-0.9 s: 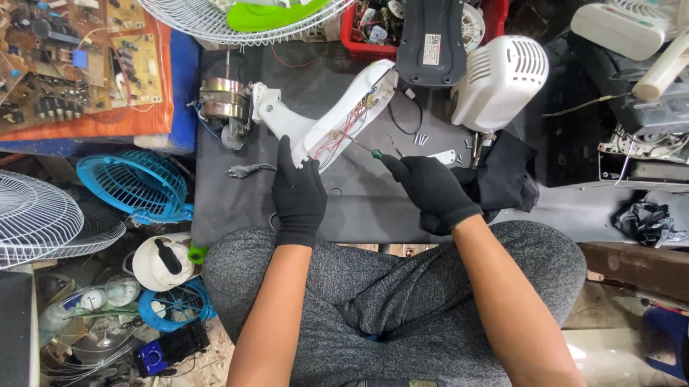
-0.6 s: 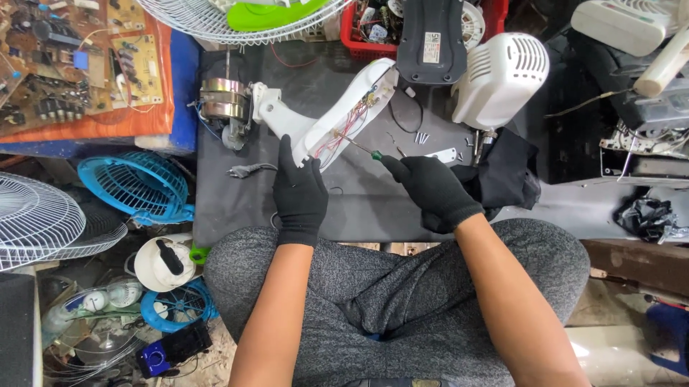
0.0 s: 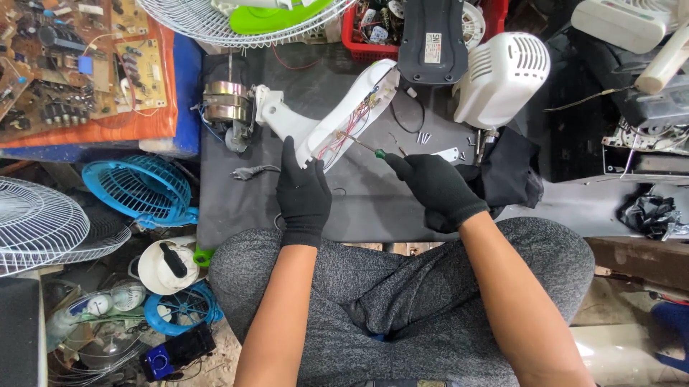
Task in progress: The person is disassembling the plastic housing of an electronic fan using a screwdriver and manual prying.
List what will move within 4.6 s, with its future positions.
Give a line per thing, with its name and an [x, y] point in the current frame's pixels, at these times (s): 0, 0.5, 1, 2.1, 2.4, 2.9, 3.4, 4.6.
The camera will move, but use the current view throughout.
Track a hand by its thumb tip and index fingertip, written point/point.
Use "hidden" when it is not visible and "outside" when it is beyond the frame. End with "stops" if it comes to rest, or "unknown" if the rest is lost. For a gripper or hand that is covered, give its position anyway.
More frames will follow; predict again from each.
right hand: [390, 153]/[403, 180] [391, 156]/[404, 182] [390, 158]/[400, 181] [375, 160]/[383, 159] [378, 157]/[373, 172] [368, 158]/[376, 166] [371, 156]/[366, 178] [369, 161]/[371, 174]

